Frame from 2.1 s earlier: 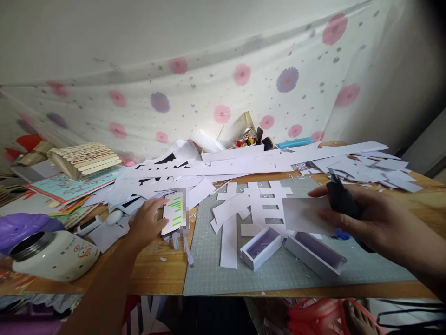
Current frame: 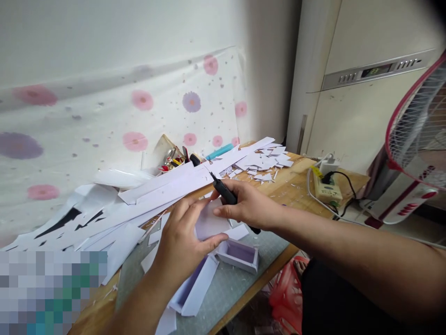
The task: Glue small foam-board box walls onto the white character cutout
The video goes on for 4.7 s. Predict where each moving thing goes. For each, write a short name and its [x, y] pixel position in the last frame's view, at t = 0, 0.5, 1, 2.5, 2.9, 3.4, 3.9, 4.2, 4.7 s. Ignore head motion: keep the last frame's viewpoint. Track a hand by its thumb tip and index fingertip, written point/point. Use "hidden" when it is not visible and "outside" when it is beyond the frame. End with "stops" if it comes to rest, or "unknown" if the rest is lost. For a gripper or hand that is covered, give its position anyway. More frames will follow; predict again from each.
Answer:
black utility knife: [229, 197] [226, 196] [234, 209] [240, 213] [239, 197] [243, 188] [247, 211] [242, 223] [234, 194]
small white foam-board piece: [211, 221] [211, 219] [227, 223] [231, 225] [232, 221] [218, 213] [206, 218] stops
left hand: [221, 227]/[211, 197] [215, 220]/[213, 208] [220, 228]/[226, 224] [224, 232]/[229, 229] [221, 224]/[221, 222] [202, 213]/[207, 206] [204, 242]/[208, 205] [207, 238]/[214, 217] [194, 212]/[202, 222]
right hand: [213, 212]/[211, 201] [228, 210]/[225, 207] [246, 217]/[243, 218] [251, 218]/[247, 220] [243, 208]/[241, 208] [224, 197]/[228, 193] [223, 204]/[229, 192] [217, 219]/[225, 203] [228, 201]/[229, 201]

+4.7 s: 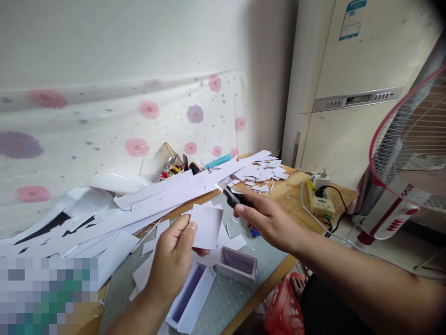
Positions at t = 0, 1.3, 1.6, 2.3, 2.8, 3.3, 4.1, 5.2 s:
black utility knife: [237, 203] [229, 233] [231, 235] [243, 214] [247, 227] [238, 198] [229, 231] [230, 221]
small white foam-board piece: [206, 227] [209, 236] [207, 235] [177, 222] [221, 254] [213, 241] [213, 267] [203, 232]
left hand: [198, 219]/[204, 230] [200, 231]/[188, 259] [199, 227]/[187, 256] [167, 217]/[151, 248] [216, 237]/[207, 257] [208, 222]/[216, 225] [204, 238]/[206, 255] [200, 232]/[198, 250]
right hand: [231, 209]/[231, 210] [233, 240]/[234, 242] [237, 241]/[235, 241] [244, 219]/[240, 217] [220, 245]/[229, 229] [230, 202]/[230, 201] [221, 227]/[224, 232] [233, 228]/[231, 225]

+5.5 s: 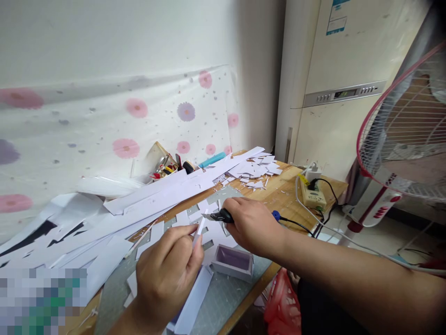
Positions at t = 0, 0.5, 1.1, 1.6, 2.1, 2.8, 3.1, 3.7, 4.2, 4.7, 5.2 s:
black utility knife: [224, 216] [225, 213] [251, 189] [259, 195] [262, 196] [259, 197] [260, 197] [263, 197] [262, 197] [254, 195] [242, 204]
small white foam-board piece: [198, 233] [200, 232] [215, 230] [231, 230] [230, 232] [230, 234] [228, 235] [229, 235] [228, 235] [222, 207] [225, 218]
left hand: [196, 234]/[195, 252] [195, 239]/[198, 253] [213, 228]/[215, 232] [231, 229]/[220, 244] [231, 231]/[223, 240] [234, 231]/[229, 243] [231, 233]/[221, 248] [231, 235]/[217, 250] [227, 236]/[213, 251] [215, 205]/[214, 213] [218, 223]/[217, 216]
right hand: [226, 219]/[226, 218] [228, 216]/[227, 213] [245, 196]/[248, 197] [253, 203]/[258, 203] [255, 205]/[260, 205] [255, 204]/[258, 205] [257, 204]/[257, 205] [260, 204]/[261, 206] [259, 204]/[260, 206] [246, 207]/[247, 206] [242, 216]/[243, 215]

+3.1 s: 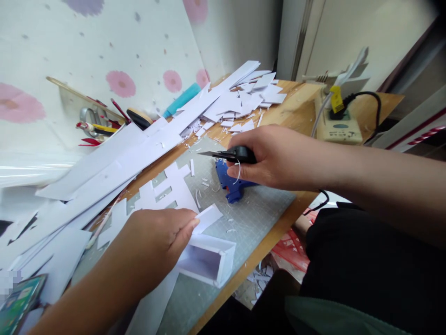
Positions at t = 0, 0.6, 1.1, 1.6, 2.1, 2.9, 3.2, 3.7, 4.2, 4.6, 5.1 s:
black utility knife: [238, 154] [250, 153] [248, 154] [210, 142] [174, 184] [195, 200] [195, 200] [198, 205] [198, 205] [197, 206] [196, 209]
small white foam-board piece: [192, 221] [193, 221] [193, 219] [167, 187] [173, 207] [192, 223] stops
left hand: [193, 220]/[184, 240] [193, 224]/[175, 248] [189, 225]/[169, 249] [145, 190]/[153, 200] [162, 217]/[168, 199] [181, 223]/[184, 225] [182, 226]/[184, 226] [180, 228]/[184, 234] stops
right hand: [232, 168]/[235, 169] [237, 168]/[241, 170] [236, 169]/[239, 170] [205, 185]/[209, 179] [201, 200]/[201, 199] [218, 203]/[214, 207] [218, 203]/[216, 208] [220, 205]/[215, 207] [221, 203]/[214, 203] [220, 203]/[215, 205] [219, 208]/[215, 208]

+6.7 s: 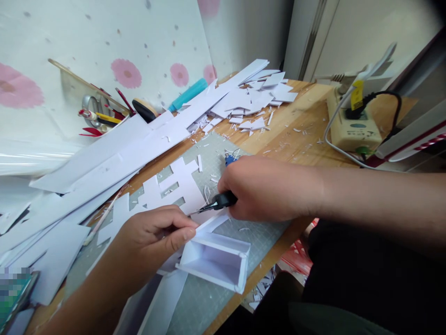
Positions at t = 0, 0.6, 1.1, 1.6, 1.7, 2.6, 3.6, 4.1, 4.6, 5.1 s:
black utility knife: [223, 200] [221, 135] [202, 123] stops
small white foam-board piece: [207, 223] [210, 218] [191, 208] [155, 184] [150, 180] [153, 188] [97, 234] [105, 224] [102, 225] [108, 236]
blue hot glue gun: [230, 160] [230, 160] [230, 160] [243, 171] [240, 163] [197, 149] [185, 226] [185, 228] [192, 221] [186, 228]
left hand: [194, 227]/[197, 233] [199, 223]/[196, 238] [177, 212]/[176, 218] [144, 196]/[152, 197] [143, 193]/[151, 191] [147, 209]/[161, 199] [78, 244]/[119, 218] [91, 241]/[115, 216] [93, 238]/[113, 218] [97, 244]/[116, 216]
right hand: [237, 204]/[233, 207] [227, 159]/[226, 163] [232, 154]/[241, 152] [267, 173]/[247, 168] [261, 165]/[239, 158] [184, 188]/[193, 176] [197, 213]/[184, 195] [197, 212]/[185, 198] [204, 201]/[193, 190] [195, 200]/[197, 190]

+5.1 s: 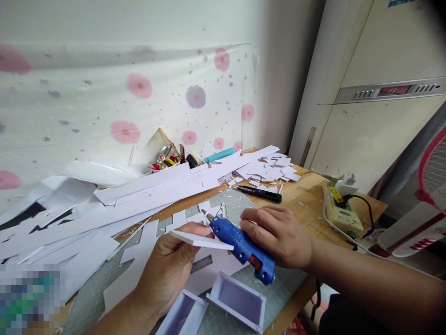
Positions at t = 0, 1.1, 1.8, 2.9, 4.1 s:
small white foam-board piece: [201, 240] [203, 259] [211, 269] [203, 267] [174, 274]
blue hot glue gun: [243, 248] [246, 249] [249, 248] [244, 250] [252, 242]
left hand: [202, 241]/[202, 230] [204, 248]/[204, 234] [206, 265]/[215, 248] [195, 237]/[197, 239] [189, 220]/[182, 223]
right hand: [248, 233]/[241, 228] [252, 233]/[244, 228] [254, 231]/[246, 228] [245, 245]/[237, 233] [249, 242]/[242, 232]

